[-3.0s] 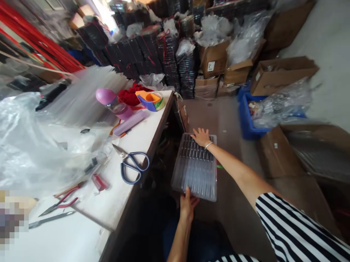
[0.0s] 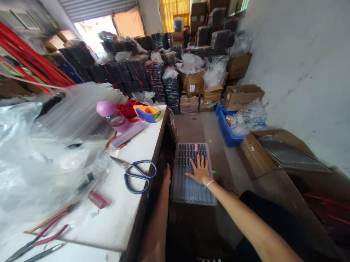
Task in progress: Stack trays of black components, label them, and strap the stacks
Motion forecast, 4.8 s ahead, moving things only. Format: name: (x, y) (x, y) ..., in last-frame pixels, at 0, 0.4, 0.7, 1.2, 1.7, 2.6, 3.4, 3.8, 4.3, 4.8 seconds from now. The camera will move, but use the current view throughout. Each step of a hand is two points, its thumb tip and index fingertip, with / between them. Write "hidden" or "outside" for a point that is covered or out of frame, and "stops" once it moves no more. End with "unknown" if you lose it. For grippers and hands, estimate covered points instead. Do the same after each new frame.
green plastic strap: (214, 172) (171, 152) (192, 131) (188, 153) (191, 152) (190, 149) (191, 153) (191, 155) (191, 153) (192, 163)
right hand: (185, 172)/(191, 158) (186, 172)/(191, 158) (186, 172)/(190, 158) (187, 171)/(192, 157) (196, 167)/(191, 161) (217, 161)/(215, 162) (195, 161)/(195, 161) (188, 155)/(189, 156) (188, 156)/(189, 157) (192, 171)/(191, 169)

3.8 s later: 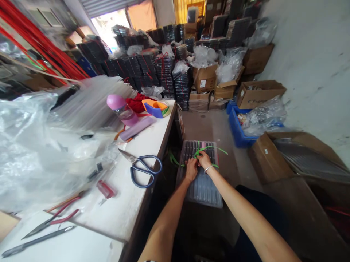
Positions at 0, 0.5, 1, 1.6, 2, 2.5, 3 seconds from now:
green plastic strap: (197, 153) (198, 151) (199, 161) (201, 164) (200, 162) stops
right hand: (195, 153)/(195, 154) (195, 154)/(196, 155) (198, 169)/(197, 168) (188, 206)/(187, 207) (223, 172)/(221, 169) (221, 168)/(223, 171) (200, 173)/(202, 179)

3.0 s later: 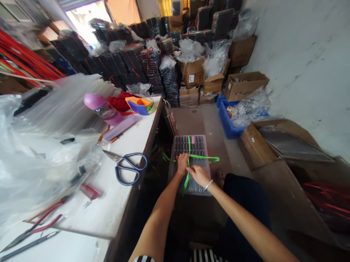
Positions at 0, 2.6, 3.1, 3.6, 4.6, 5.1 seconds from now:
stack of clear trays with black components: (190, 163) (190, 163) (191, 169) (200, 162) stops
green plastic strap: (190, 156) (190, 157) (190, 158) (195, 154) (197, 158) (196, 153)
left hand: (188, 157)/(190, 158) (188, 159)/(190, 155) (187, 159)/(189, 156) (194, 155)/(194, 149) (212, 178)/(210, 184) (211, 176)/(212, 171)

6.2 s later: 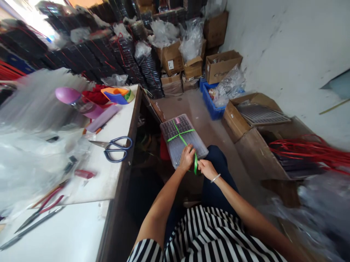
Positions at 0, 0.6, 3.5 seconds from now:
left hand: (193, 153)/(195, 150) (193, 153)/(194, 148) (193, 162)/(196, 163)

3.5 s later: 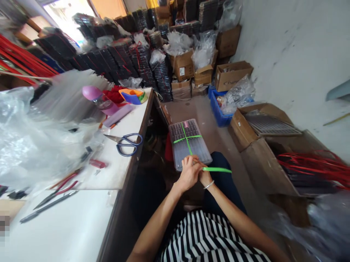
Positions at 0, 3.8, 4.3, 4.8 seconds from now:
blue-handled scissors: (126, 143) (92, 165) (99, 163) (99, 163)

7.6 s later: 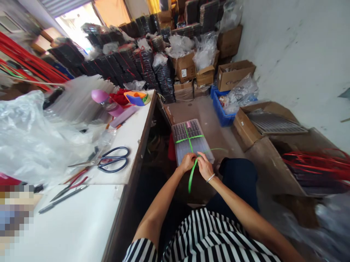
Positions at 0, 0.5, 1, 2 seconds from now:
right hand: (199, 162)/(196, 162) (192, 160)/(194, 164) (195, 159)/(196, 164) (202, 166)/(201, 164)

